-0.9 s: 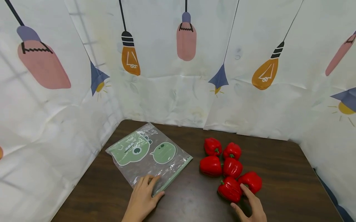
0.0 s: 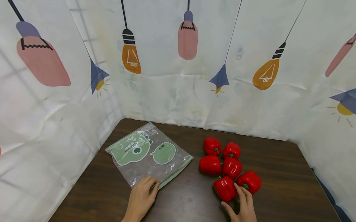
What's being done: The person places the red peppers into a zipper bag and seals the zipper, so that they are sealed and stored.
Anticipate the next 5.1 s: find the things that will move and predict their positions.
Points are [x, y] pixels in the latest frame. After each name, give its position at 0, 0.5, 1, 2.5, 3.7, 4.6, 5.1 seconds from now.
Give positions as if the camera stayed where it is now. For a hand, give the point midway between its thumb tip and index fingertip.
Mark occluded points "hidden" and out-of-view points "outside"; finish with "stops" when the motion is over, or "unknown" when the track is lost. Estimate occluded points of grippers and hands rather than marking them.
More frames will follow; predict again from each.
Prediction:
red bell pepper: [225, 189] [223, 188] [214, 187] [176, 180] [174, 176] [171, 173] [167, 170]
left hand: [153, 186] [152, 181] [148, 181] stops
right hand: [225, 197] [222, 195] [213, 193] [172, 183] [172, 181] [169, 180] [167, 181]

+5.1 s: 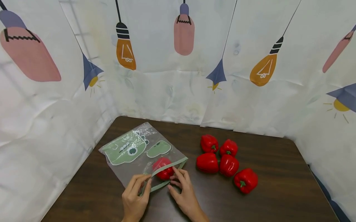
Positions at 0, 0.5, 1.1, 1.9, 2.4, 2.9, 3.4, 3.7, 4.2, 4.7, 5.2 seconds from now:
red bell pepper: [207, 163] [207, 163] [207, 163] [207, 163] [207, 163] [205, 164] [202, 165] [196, 170] [185, 179] [173, 185] [167, 188]
right hand: [163, 179] [165, 180] [181, 170] [196, 165] [200, 165] [201, 166] [197, 168] [191, 172] [180, 178] [170, 183] [162, 187]

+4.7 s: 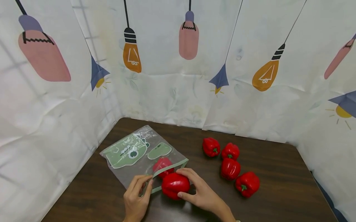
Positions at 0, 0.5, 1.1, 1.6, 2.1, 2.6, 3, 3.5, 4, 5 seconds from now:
clear zipper bag with green print: [144, 160] [144, 160] [143, 161] [141, 164] [139, 167] stops
red bell pepper: [175, 186] [169, 188] [167, 186] [169, 185] [170, 182] [168, 177] [164, 176] [160, 178] [156, 178] [156, 176]
left hand: [145, 181] [146, 181] [147, 183] [150, 185] [156, 188] stops
right hand: [172, 185] [164, 188] [163, 187] [168, 186] [168, 182] [168, 182] [165, 183] [163, 186] [162, 187] [178, 180]

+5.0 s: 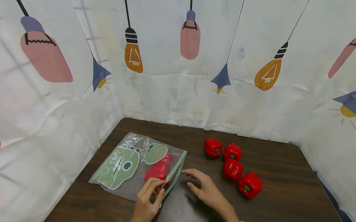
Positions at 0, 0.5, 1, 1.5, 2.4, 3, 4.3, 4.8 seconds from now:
right hand: [179, 181] [197, 175] [229, 167] [255, 168] [259, 172] [253, 174] [251, 176] [252, 177]

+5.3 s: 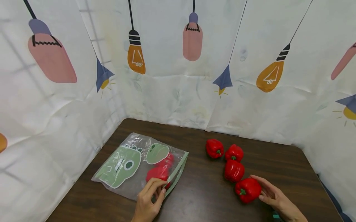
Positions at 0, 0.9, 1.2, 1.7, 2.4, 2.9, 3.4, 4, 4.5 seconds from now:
red bell pepper: [248, 190] [227, 196] [218, 195] [204, 189] [186, 181] [179, 182] [172, 181] [166, 179] [162, 176]
right hand: [252, 187] [230, 192] [221, 192] [206, 186] [187, 180] [179, 181] [173, 182] [170, 183] [170, 184]

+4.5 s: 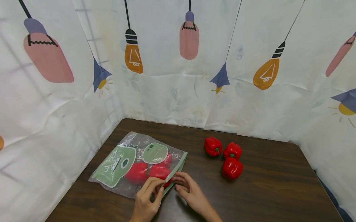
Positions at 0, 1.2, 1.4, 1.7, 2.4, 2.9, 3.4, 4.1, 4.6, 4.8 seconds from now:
red bell pepper: [233, 168] [233, 168] [233, 168] [233, 168] [233, 168] [233, 168] [231, 168] [228, 169] [223, 169] [220, 168]
right hand: [169, 183] [207, 163] [217, 160] [232, 159] [238, 162] [237, 163] [233, 165] [230, 167] [224, 169] [222, 169]

